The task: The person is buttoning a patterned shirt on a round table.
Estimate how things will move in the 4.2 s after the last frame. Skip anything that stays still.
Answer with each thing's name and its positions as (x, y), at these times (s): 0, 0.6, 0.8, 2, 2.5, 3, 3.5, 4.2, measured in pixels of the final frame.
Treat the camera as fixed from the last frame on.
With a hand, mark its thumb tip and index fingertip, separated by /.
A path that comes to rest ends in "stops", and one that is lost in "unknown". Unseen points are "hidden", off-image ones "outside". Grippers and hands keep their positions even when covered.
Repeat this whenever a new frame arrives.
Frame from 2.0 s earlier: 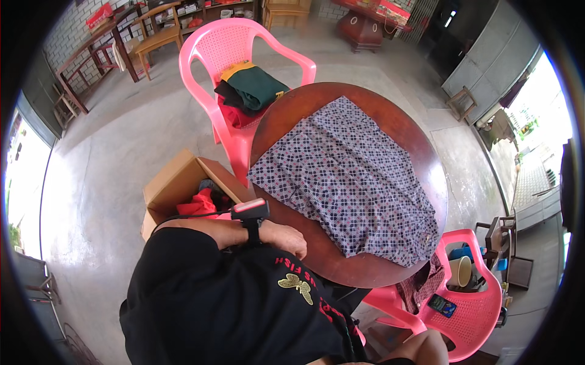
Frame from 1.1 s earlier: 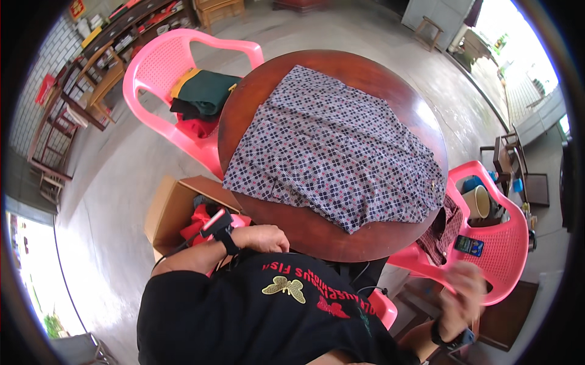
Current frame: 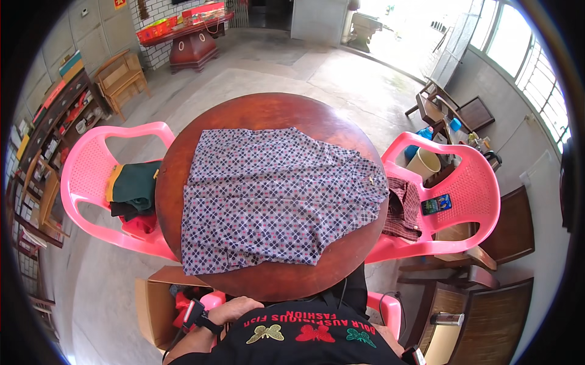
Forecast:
blue and pink patterned shirt: (275, 197) (275, 197) (275, 197) (276, 196) (269, 195) (268, 193) (270, 180) (263, 192)
left hand: (261, 317)/(259, 314) (253, 320)/(254, 315) (245, 326)/(247, 320) (224, 237)/(211, 215) (215, 230)/(203, 210) (217, 226)/(205, 208) (217, 217)/(203, 201) (217, 237)/(201, 220)
right hand: (360, 334)/(359, 328) (355, 327)/(356, 319) (348, 323)/(349, 315) (358, 221)/(362, 204) (342, 227)/(345, 202) (324, 224)/(324, 203) (322, 211)/(322, 190) (309, 233)/(306, 210)

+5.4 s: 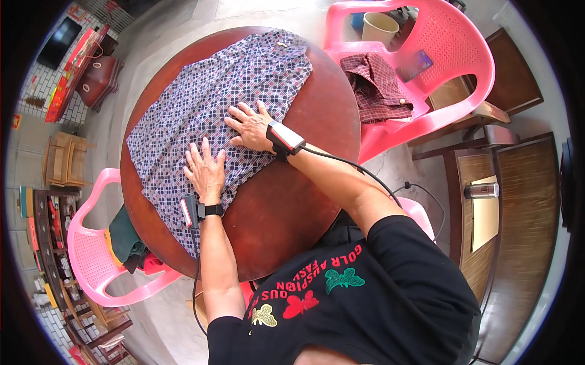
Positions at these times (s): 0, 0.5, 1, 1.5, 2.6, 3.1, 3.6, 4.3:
blue and pink patterned shirt: (212, 119) (213, 120) (208, 127) (209, 124) (210, 133) (206, 138) (212, 133) (213, 131)
left hand: (221, 153)/(203, 139) (175, 188)/(161, 179) (174, 193)/(155, 185) (208, 204)/(190, 189) (181, 193)/(165, 185) (156, 191)/(147, 186) (161, 194)/(151, 189) (154, 192)/(141, 186)
right hand: (229, 144)/(226, 120) (229, 142)/(225, 120) (226, 160)/(217, 133) (266, 170)/(255, 142) unknown

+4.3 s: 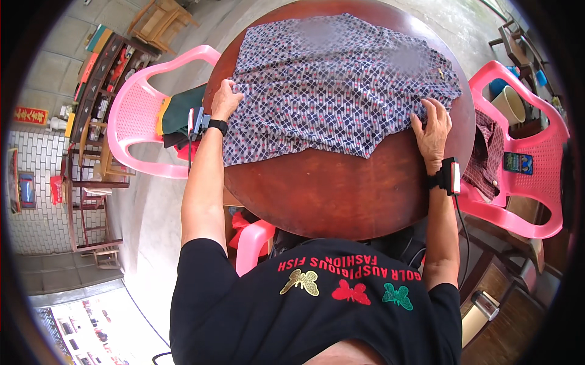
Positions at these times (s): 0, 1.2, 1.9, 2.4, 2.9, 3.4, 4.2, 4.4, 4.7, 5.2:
blue and pink patterned shirt: (334, 82) (349, 81) (321, 82) (317, 86) (320, 85) (321, 83) (318, 88) (327, 91) (321, 91) (319, 96)
left hand: (239, 94)/(231, 82) (355, 96)/(347, 75) (348, 128)/(333, 96) (356, 132)/(336, 95) (339, 117)/(328, 90) (342, 122)/(328, 88) (300, 74)/(297, 66) (255, 55)/(253, 53) (249, 65)/(243, 63) (251, 68)/(244, 63)
right hand: (414, 115)/(425, 99) (413, 110)/(422, 99) (378, 114)/(384, 84) (359, 114)/(371, 87) (367, 125)/(370, 98) (366, 124)/(369, 96) (360, 102)/(364, 81) (344, 64)/(347, 47) (330, 52)/(334, 38) (318, 58)/(323, 43)

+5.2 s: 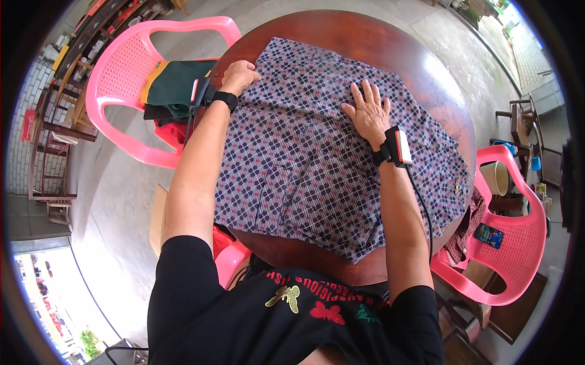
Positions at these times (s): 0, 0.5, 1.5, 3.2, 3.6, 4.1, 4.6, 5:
blue and pink patterned shirt: (325, 144) (332, 145) (353, 156) (350, 158) (338, 152) (333, 149) (345, 148) (342, 151)
left hand: (259, 78)/(253, 68) (263, 68)/(254, 65) (383, 84)/(376, 69) (365, 135)/(365, 111) (325, 94)/(328, 84) (333, 101)/(334, 87) (339, 103)/(339, 85) (339, 104)/(339, 86)

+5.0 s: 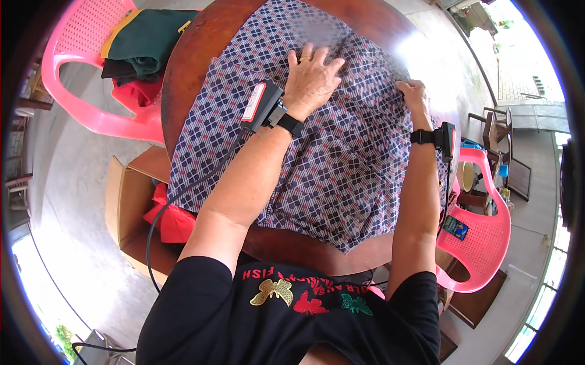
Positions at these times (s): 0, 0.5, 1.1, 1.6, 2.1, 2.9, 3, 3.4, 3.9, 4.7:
blue and pink patterned shirt: (323, 126) (319, 128) (316, 130) (309, 132) (309, 131) (326, 130) (328, 131) (333, 130) (353, 145) (352, 143)
left hand: (338, 79)/(342, 60) (345, 79)/(344, 58) (347, 90)/(349, 72) (348, 89)/(350, 70) (350, 90)/(351, 69) (340, 89)/(344, 68) (337, 87)/(340, 66) (330, 82)/(334, 60) (299, 122)/(303, 94) (294, 163)/(286, 145)
right hand: (396, 84)/(405, 85) (407, 87)/(410, 87) (396, 74)/(404, 65) (344, 56)/(345, 38) (365, 71)/(373, 51) (410, 143)/(424, 114) (419, 179)/(434, 154) (410, 244)/(427, 228) (387, 242)/(399, 224) (381, 228)/(393, 209)

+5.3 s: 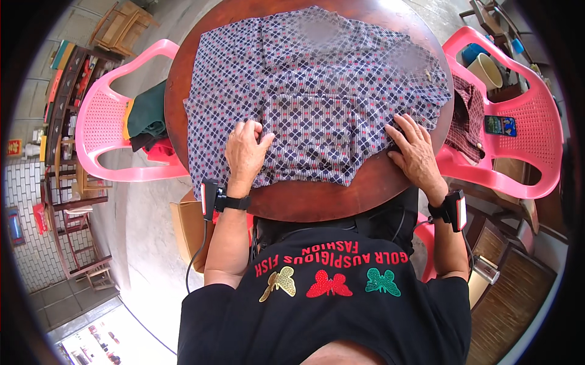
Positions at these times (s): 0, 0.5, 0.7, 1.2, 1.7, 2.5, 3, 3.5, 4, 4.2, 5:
blue and pink patterned shirt: (311, 94) (311, 94) (312, 93) (314, 92) (313, 92) (303, 91) (302, 93) (310, 97) (310, 97) (307, 99) (297, 93)
left hand: (271, 136)/(258, 133) (271, 135)/(259, 133) (269, 133)/(257, 131) (267, 128)/(257, 126) (268, 128)/(258, 127) (275, 139)/(258, 121) (313, 133)/(302, 104) (354, 139)/(344, 110) (362, 151)/(358, 126) (343, 155)/(345, 127) (355, 171)/(362, 139)

